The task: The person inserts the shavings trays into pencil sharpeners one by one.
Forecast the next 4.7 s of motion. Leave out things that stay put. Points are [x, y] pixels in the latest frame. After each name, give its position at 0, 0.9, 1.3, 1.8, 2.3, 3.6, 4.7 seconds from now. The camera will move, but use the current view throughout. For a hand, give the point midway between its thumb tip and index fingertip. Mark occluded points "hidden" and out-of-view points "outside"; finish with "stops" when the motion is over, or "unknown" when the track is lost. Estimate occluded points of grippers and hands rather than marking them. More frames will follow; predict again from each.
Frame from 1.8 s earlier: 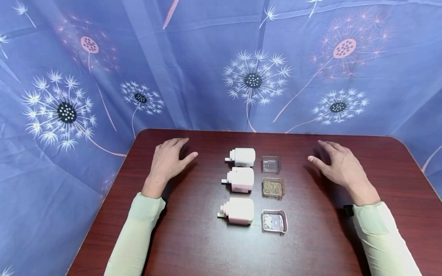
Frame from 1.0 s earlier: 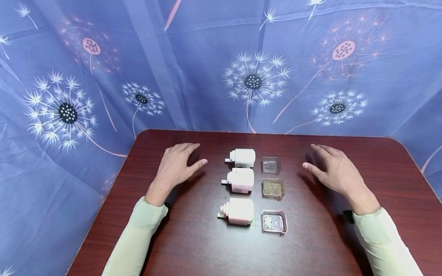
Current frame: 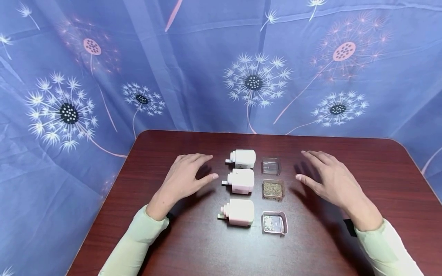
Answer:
left hand: [217, 166] [228, 185] [236, 197] [243, 207] [244, 210] stops
right hand: [302, 165] [293, 184] [288, 195] [282, 210] [280, 220] [282, 227] [281, 225]

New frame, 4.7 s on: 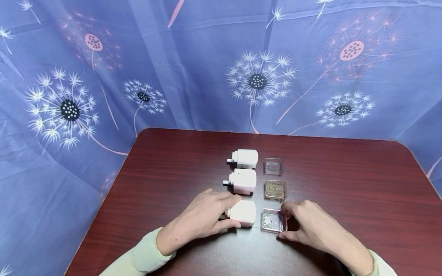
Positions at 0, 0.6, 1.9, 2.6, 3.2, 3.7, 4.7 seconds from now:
clear tray with pale shavings: [274, 221] [272, 220] [263, 220] [260, 219] stops
right hand: [283, 227] [281, 227] [271, 226] [268, 225] [265, 223] [263, 223] [261, 223]

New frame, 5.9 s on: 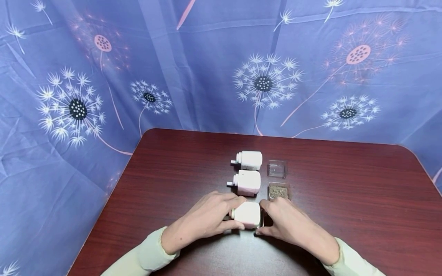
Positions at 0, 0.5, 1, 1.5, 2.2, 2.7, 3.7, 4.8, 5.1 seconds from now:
left hand: [249, 218] [249, 217] [248, 217] [249, 217] [249, 217] [249, 217] [249, 213] [236, 193] [234, 185]
right hand: [263, 224] [262, 224] [260, 224] [258, 223] [257, 223] [257, 222] [257, 222] [281, 193] [288, 192]

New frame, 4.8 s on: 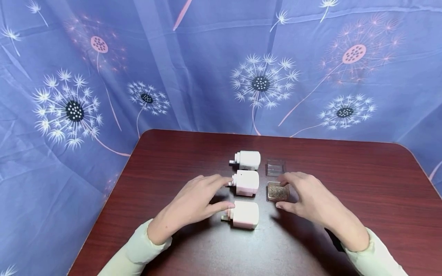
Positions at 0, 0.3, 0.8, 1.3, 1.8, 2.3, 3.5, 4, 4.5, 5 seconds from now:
clear tray with brown shavings: [278, 192] [278, 192] [278, 192] [278, 192] [278, 192] [277, 192] [276, 192] [273, 192] [270, 191] [267, 190]
left hand: [235, 193] [233, 185] [236, 178] [242, 176] [246, 178] stops
right hand: [279, 193] [286, 191] [290, 194] [286, 193] [286, 195] [286, 196] [286, 196] [282, 195] [279, 194] [276, 194]

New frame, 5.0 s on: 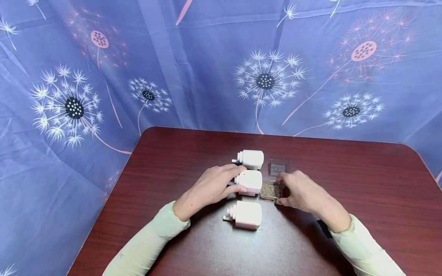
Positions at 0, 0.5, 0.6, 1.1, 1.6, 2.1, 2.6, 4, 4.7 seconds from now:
right hand: [280, 194] [276, 192] [275, 192] [273, 192] [271, 190] [269, 191] [269, 191] [266, 190] [264, 190]

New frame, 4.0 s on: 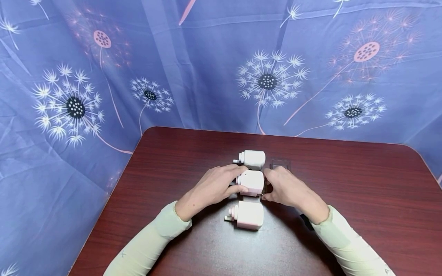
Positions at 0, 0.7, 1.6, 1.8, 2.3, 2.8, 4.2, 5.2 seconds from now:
left hand: [250, 179] [250, 180] [250, 179] [250, 179] [250, 180] [250, 180] [251, 178] [243, 159]
right hand: [267, 191] [265, 191] [264, 191] [263, 191] [263, 191] [262, 190] [268, 187] [291, 162]

